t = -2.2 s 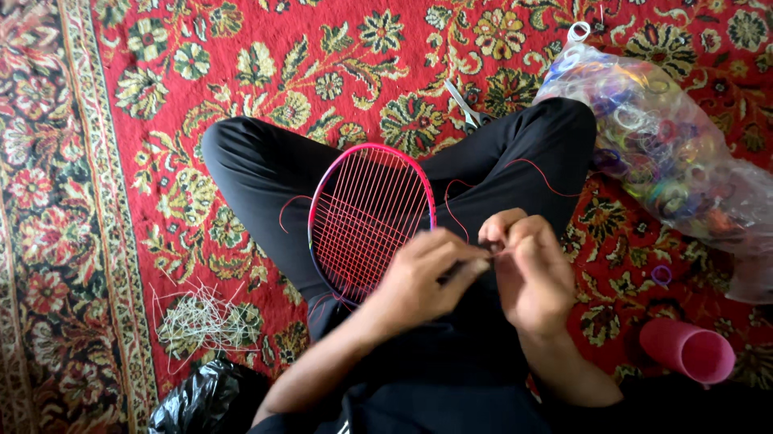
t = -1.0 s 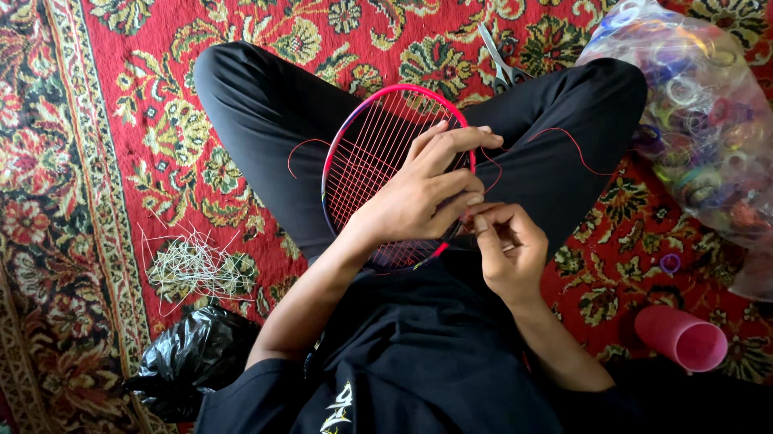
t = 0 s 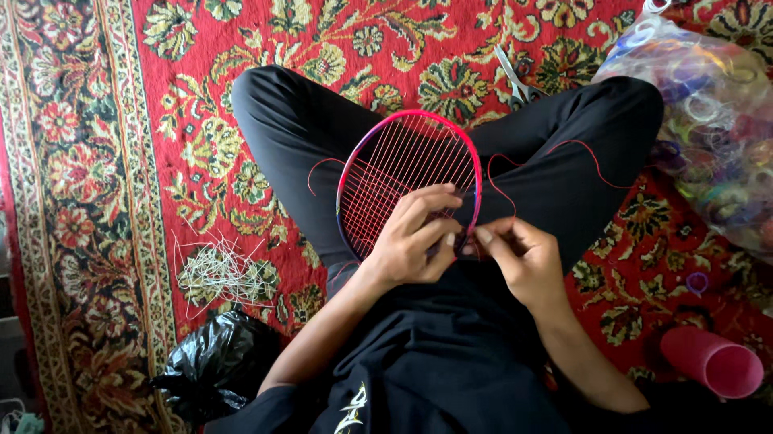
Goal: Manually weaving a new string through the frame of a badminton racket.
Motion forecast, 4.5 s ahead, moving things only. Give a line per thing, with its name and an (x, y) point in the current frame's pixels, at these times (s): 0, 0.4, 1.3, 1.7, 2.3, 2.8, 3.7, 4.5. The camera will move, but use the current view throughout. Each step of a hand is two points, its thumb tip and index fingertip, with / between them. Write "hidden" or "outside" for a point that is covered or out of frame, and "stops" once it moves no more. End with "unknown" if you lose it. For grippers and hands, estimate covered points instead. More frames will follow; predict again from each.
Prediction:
pink and purple badminton racket: (408, 186) (405, 185) (389, 192) (398, 196) (410, 192) (414, 193) (409, 194) (420, 190)
red racket string: (483, 229) (483, 224) (481, 223) (501, 229) (500, 216) (498, 207) (490, 210) (494, 188)
left hand: (453, 234)/(458, 232) (457, 222)/(465, 216) (419, 209)/(423, 195) (485, 239)/(488, 223) (496, 224)/(496, 218) (485, 217)/(490, 217) (477, 220)/(483, 220) (390, 138)/(371, 123)
right hand: (475, 233)/(472, 233) (475, 228)/(472, 230) (490, 226)/(493, 222) (527, 213)/(520, 221) (506, 202)/(508, 219) (502, 208)/(502, 212) (498, 215)/(495, 213) (509, 209)/(500, 192)

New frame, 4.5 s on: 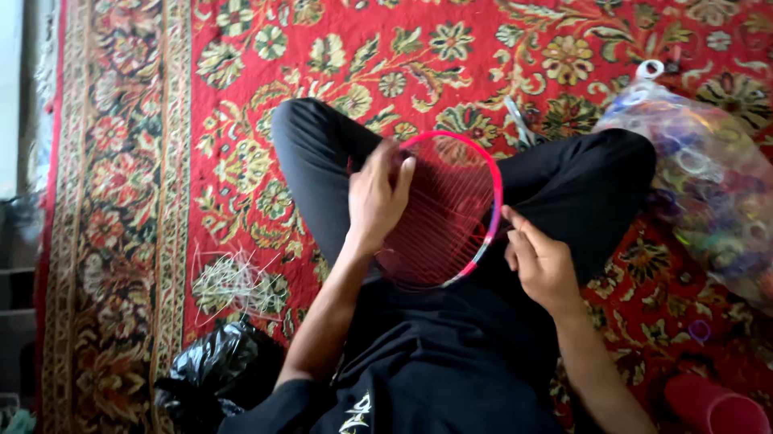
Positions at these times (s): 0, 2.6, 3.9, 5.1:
pink and purple badminton racket: (435, 211) (398, 191) (659, 285) (679, 263)
red racket string: (502, 215) (508, 273) (725, 352) (692, 376)
left hand: (412, 162)/(397, 149) (380, 169)/(352, 121) (727, 241)/(761, 222) (714, 199)/(679, 195)
right hand: (516, 235)/(508, 219) (727, 295)/(728, 234) (746, 362)/(754, 347) outside

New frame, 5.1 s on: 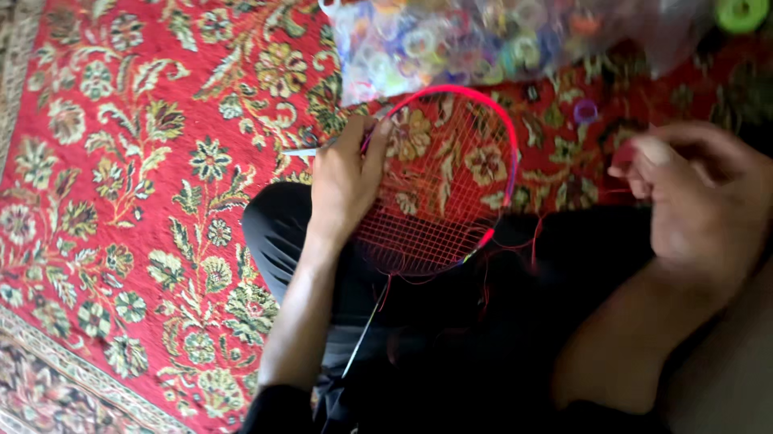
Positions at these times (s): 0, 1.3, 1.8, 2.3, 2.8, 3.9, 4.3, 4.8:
pink and purple badminton racket: (432, 181) (440, 148) (447, 158) (439, 162) (436, 159) (458, 172) (455, 176) (469, 184)
red racket string: (535, 235) (526, 176) (537, 197) (516, 185) (501, 174) (503, 170) (508, 142) (514, 154)
left hand: (385, 126)/(375, 139) (391, 85)/(398, 107) (399, 96)/(407, 114) (397, 100)/(395, 116) (389, 105)/(391, 119) (416, 118)/(425, 100) (412, 118)/(421, 102) (439, 128)/(450, 109)
right hand: (643, 144)/(641, 141) (530, 162)/(530, 170) (533, 189)/(536, 151) (509, 180)/(516, 146) (499, 169)/(505, 136) (496, 169)/(509, 119) (512, 140)/(514, 92) (517, 153)/(521, 111)

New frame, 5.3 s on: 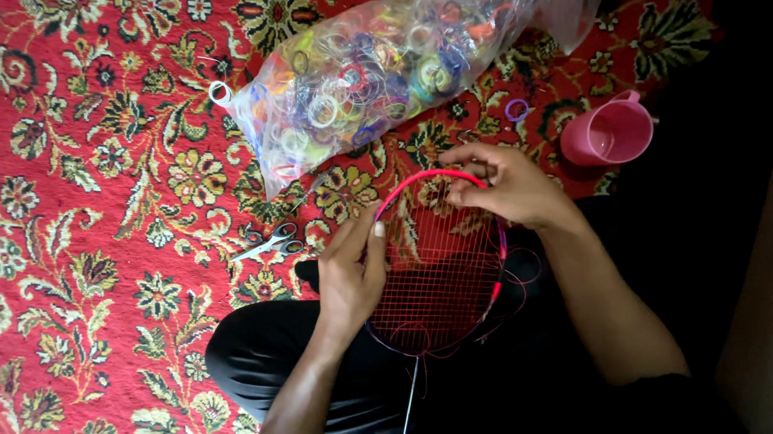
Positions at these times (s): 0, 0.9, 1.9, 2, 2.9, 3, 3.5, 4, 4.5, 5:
pink and purple badminton racket: (435, 262) (447, 270) (448, 275) (447, 276) (450, 249) (445, 241) (447, 243) (444, 244) (426, 237) (360, 252)
red racket string: (457, 204) (447, 207) (432, 220) (434, 223) (423, 224) (435, 265) (403, 225) (409, 226) (422, 238) (478, 261)
left hand: (378, 224)/(383, 201) (395, 231)/(400, 203) (408, 234)/(411, 209) (415, 234)/(408, 205) (413, 236)/(413, 211) (409, 234)/(415, 211) (402, 236)/(396, 208) (413, 236)/(408, 209) (352, 212)/(381, 184) (308, 178)/(300, 186)
right hand: (455, 201)/(440, 156) (449, 203)/(432, 167) (433, 218)/(414, 194) (435, 225)/(409, 200) (433, 219)/(427, 220) (454, 271)/(451, 260) (400, 222)/(406, 217) (407, 220)/(410, 219) (427, 236)/(423, 231) (705, 125)/(707, 142)

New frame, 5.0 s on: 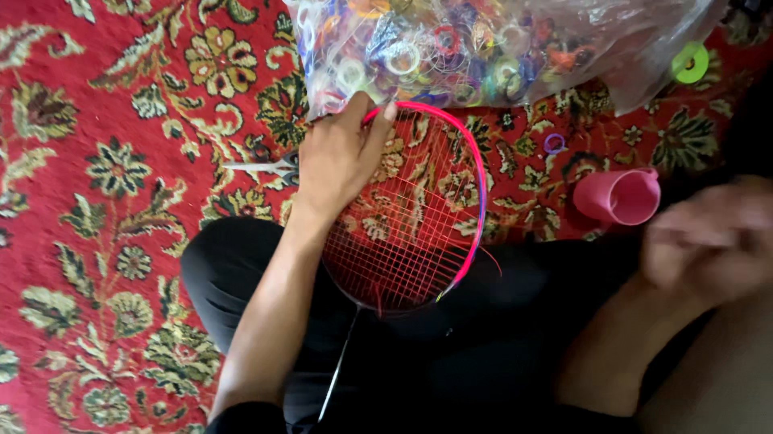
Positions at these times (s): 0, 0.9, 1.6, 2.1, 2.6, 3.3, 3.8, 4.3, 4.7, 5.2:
pink and purple badminton racket: (402, 209) (411, 217) (416, 219) (418, 213) (422, 211) (442, 224) (454, 235) (460, 240) (466, 245) (467, 248)
red racket string: (493, 260) (503, 238) (501, 248) (487, 221) (481, 211) (489, 214) (502, 204) (498, 202) (498, 200) (487, 196)
left hand: (391, 114)/(368, 119) (398, 122)/(383, 135) (406, 125)/(387, 131) (383, 142)/(404, 123) (385, 138)/(406, 119) (412, 152)/(433, 135) (430, 164)/(451, 146) (437, 168)/(458, 154) (442, 177)/(464, 162) (449, 182)/(470, 167)
right hand: (749, 217)/(749, 231) (493, 233)/(495, 230) (499, 242)/(499, 211) (486, 219)/(496, 187) (486, 210)/(490, 176) (491, 217)/(495, 176) (504, 206)/(506, 155) (501, 199)/(502, 152) (498, 199)/(498, 154) (489, 198)/(489, 157)

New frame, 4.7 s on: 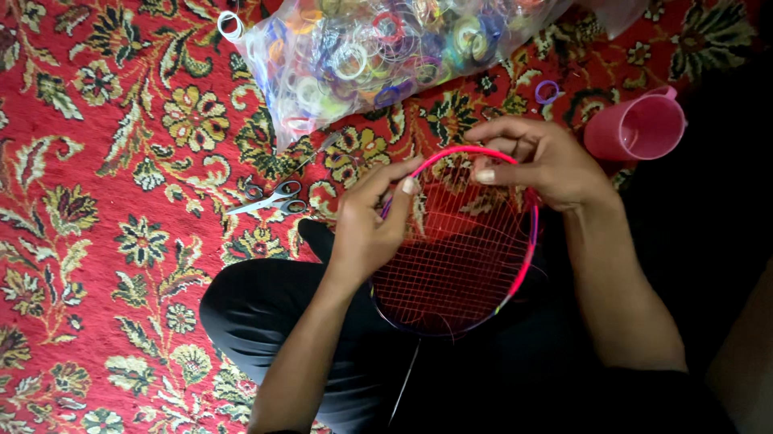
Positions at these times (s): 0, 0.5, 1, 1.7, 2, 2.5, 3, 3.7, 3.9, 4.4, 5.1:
pink and purple badminton racket: (453, 241) (456, 244) (460, 251) (463, 253) (465, 254) (467, 257) (466, 222) stops
red racket string: (478, 183) (467, 182) (465, 193) (454, 197) (457, 200) (429, 194) (459, 196) (446, 201) (450, 206) (449, 202) (438, 201)
left hand: (406, 181)/(423, 159) (415, 184)/(432, 162) (427, 189)/(444, 169) (420, 188)/(441, 173) (446, 206)/(452, 190) (417, 184)/(423, 176) (430, 211)/(427, 172) (429, 205)/(436, 176) (433, 206)/(441, 184) (433, 212)/(444, 190) (432, 215)/(437, 195)
right hand: (477, 183)/(466, 135) (469, 185)/(458, 141) (467, 193)/(454, 153) (459, 198)/(442, 161) (466, 203)/(441, 165) (440, 190)/(435, 182) (483, 187)/(472, 175) (456, 198)/(458, 201) (455, 205)/(459, 203) (455, 208)/(454, 199) (444, 199)/(461, 191)

